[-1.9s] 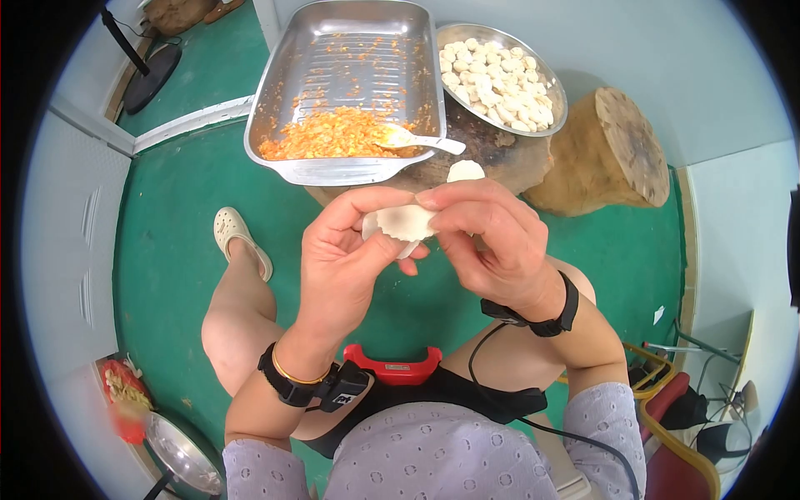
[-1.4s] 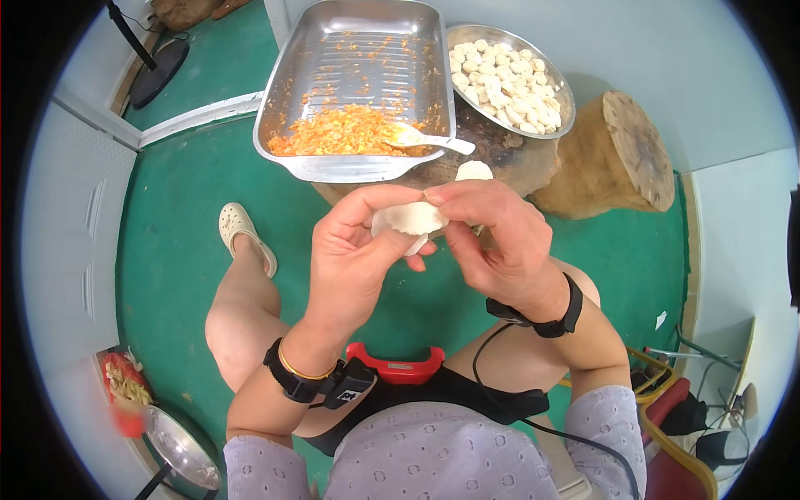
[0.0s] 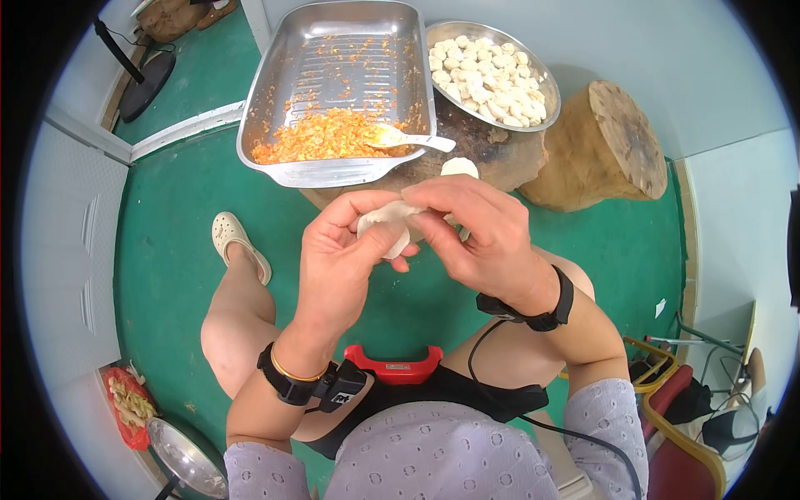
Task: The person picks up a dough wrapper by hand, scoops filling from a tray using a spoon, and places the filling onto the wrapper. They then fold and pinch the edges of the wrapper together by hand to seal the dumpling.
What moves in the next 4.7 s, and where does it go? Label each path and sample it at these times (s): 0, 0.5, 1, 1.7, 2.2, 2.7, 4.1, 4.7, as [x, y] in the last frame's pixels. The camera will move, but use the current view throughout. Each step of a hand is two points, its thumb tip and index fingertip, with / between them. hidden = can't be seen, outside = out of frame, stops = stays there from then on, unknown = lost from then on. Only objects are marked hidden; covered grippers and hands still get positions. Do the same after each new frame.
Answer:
crimped dumpling: [390, 214] [393, 210] [414, 197] [422, 188] [469, 137] [519, 87] hidden hidden
round dough wrapper: [395, 244] [395, 244] [392, 242] [436, 245] [424, 282] [374, 220] [363, 212] [363, 216]
white plastic spoon: [408, 139] [408, 139] [408, 139] [408, 139] [408, 139] [408, 139] [407, 132] [392, 106]
left hand: [394, 220]/[401, 199] [397, 218]/[404, 203] [402, 222]/[408, 210] [430, 226]/[435, 215] [425, 270]/[429, 250] [364, 213]/[366, 180] [351, 211]/[368, 194] [356, 211]/[367, 198]
right hand: [420, 217]/[416, 197] [421, 211]/[419, 189] [445, 175]/[441, 164] [465, 178]/[464, 174] [422, 190]/[428, 172] [504, 94]/[507, 87] [449, 141]/[470, 122] [398, 85]/[401, 88]

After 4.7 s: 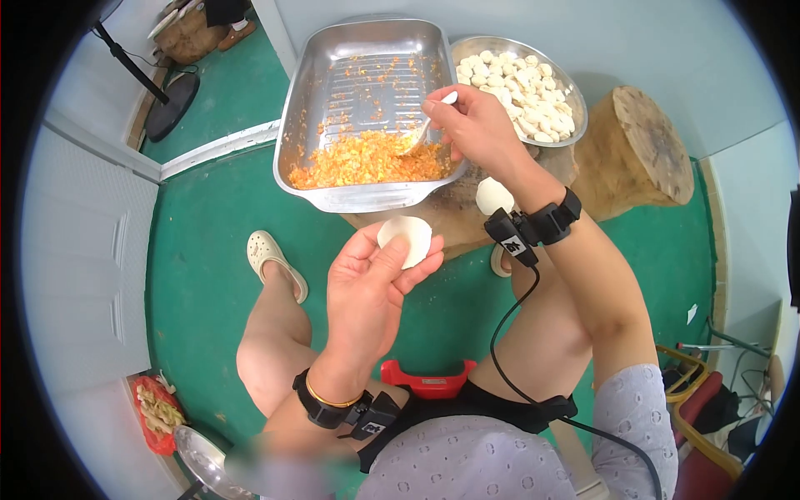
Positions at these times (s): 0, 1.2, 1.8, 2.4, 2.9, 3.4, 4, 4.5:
round dough wrapper: [405, 241] [345, 207] [371, 191] [388, 172] [385, 170] [380, 174] [379, 183] [402, 223]
white plastic spoon: [425, 127] [432, 136] [446, 132] [422, 188] [420, 192] [443, 146] [453, 130] [447, 155]
left hand: [399, 236]/[408, 223] [334, 208]/[346, 188] [367, 198]/[373, 171] [381, 184]/[391, 156] [377, 185]/[388, 156] [379, 182]/[384, 153] [377, 193]/[382, 164] [391, 230]/[403, 202]
right hand: [431, 109]/[433, 111] [461, 110]/[444, 116] [489, 108]/[466, 112] [433, 199]/[425, 182] [427, 209]/[420, 191] [472, 146]/[461, 135] [491, 120]/[474, 115] [486, 150]/[483, 135]

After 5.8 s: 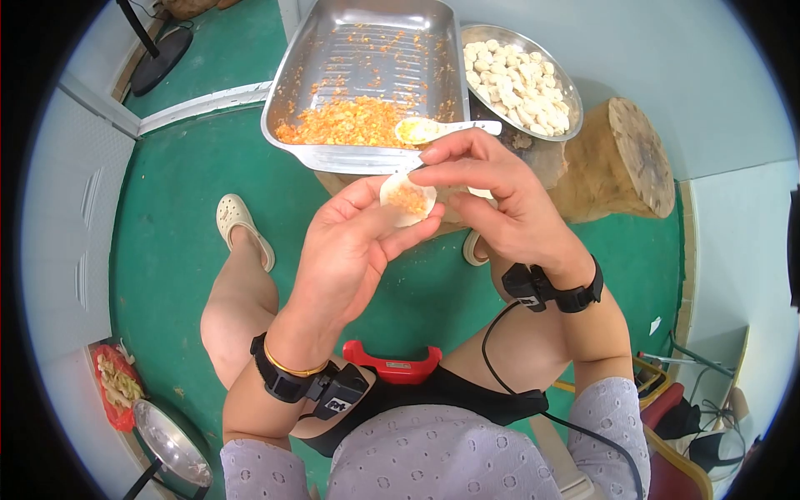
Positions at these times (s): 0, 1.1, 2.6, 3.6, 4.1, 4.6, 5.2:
round dough wrapper: [408, 199] [405, 198] [420, 220] [410, 220] [405, 220] stops
left hand: [399, 202]/[417, 180] [396, 206]/[416, 180] [416, 218]/[434, 204] [401, 216]/[416, 201] [397, 216]/[413, 199] [394, 219]/[410, 200] [389, 220]/[410, 206]
right hand: [462, 200]/[424, 184] [458, 221]/[425, 219] [434, 200]/[428, 193] [441, 238]/[434, 226] [436, 244]/[432, 240] [428, 243]/[428, 238] [422, 240]/[426, 234]

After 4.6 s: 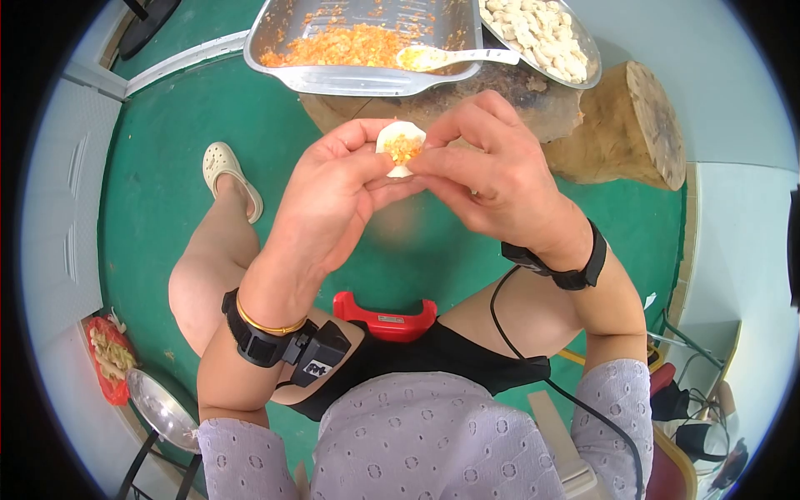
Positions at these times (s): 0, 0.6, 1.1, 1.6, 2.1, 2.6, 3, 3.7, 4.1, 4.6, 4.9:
round dough wrapper: [401, 149] [400, 149] [396, 151] [399, 158] [400, 161] [407, 164] [407, 73] [406, 48] [398, 48] [391, 34] [378, 30]
left hand: [393, 144]/[413, 126] [386, 145]/[413, 130] [390, 144]/[409, 131] [397, 150]/[414, 142] [401, 153]/[409, 145] [399, 147]/[414, 146] [371, 10]/[385, 10] [402, 46]/[403, 19] [405, 43]/[406, 34] [382, 24]/[380, 21] [365, 23]/[367, 18]
right hand: [433, 176]/[434, 168] [426, 170]/[432, 163] [424, 172]/[428, 162] [425, 164]/[425, 151] [427, 159]/[431, 148] [433, 160]/[427, 144] [440, 72]/[437, 50] [422, 36]/[420, 19] [419, 34]/[416, 27] [438, 11]/[430, 5] [414, 21]/[404, 12]

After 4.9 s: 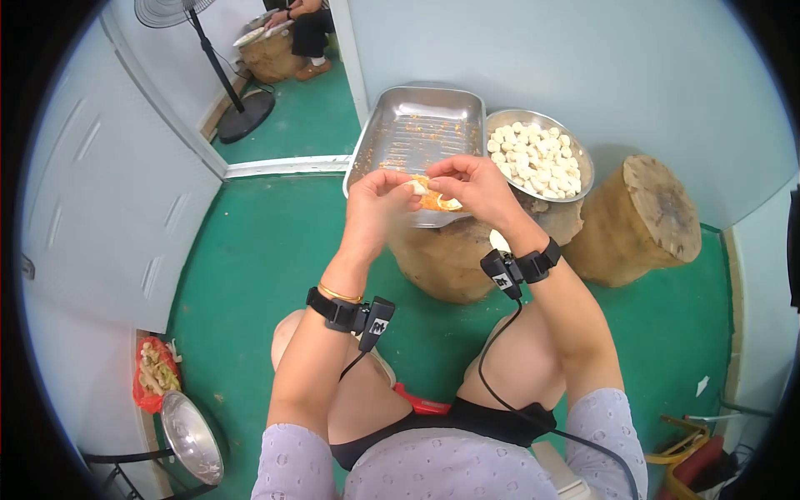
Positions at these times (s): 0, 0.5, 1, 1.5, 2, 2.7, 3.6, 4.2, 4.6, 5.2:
round dough wrapper: [416, 189] [411, 197] [425, 183] [431, 192] [432, 193] [433, 200] [431, 197] [437, 201] [433, 202] [430, 194]
left hand: [409, 185]/[410, 181] [402, 192]/[404, 189] [414, 179]/[420, 175] [421, 188]/[426, 184] [425, 190]/[430, 186] [427, 199]/[429, 198] [423, 197]/[426, 193] [426, 197]/[428, 195] [430, 197]/[430, 198] [418, 191]/[420, 186]
right hand: [433, 183]/[429, 176] [431, 178]/[434, 182] [436, 185]/[436, 180] [446, 192]/[448, 194] [442, 192]/[442, 189] [438, 197]/[439, 197] [439, 193]/[439, 192] [441, 194]/[435, 190] [442, 198]/[440, 203] [441, 196]/[440, 198]

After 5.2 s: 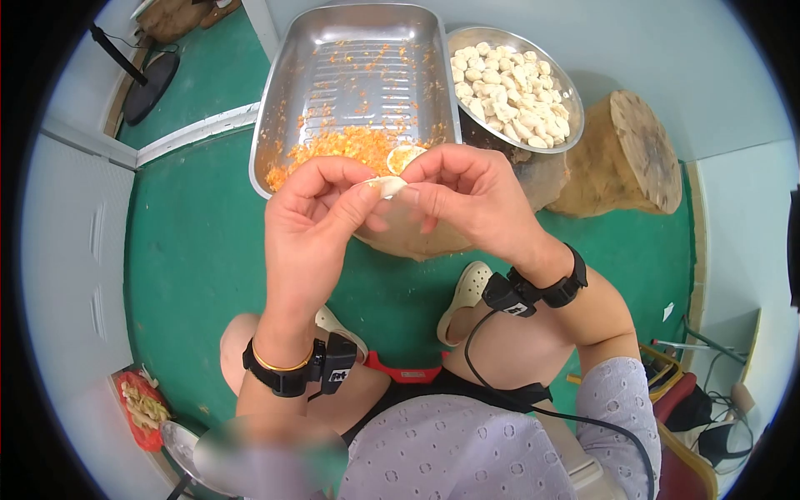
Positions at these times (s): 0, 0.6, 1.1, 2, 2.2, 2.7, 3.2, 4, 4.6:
round dough wrapper: [388, 186] [386, 191] [391, 194] [388, 189] [390, 192] [390, 194] [395, 199] [396, 205] [394, 206]
left hand: [367, 186]/[368, 174] [386, 195]/[387, 182] [389, 197]/[387, 183] [382, 191]/[385, 180] [383, 191]/[386, 181] [388, 194]/[394, 184] [384, 199]/[387, 192] [384, 201]/[387, 199] [386, 202]/[387, 205]

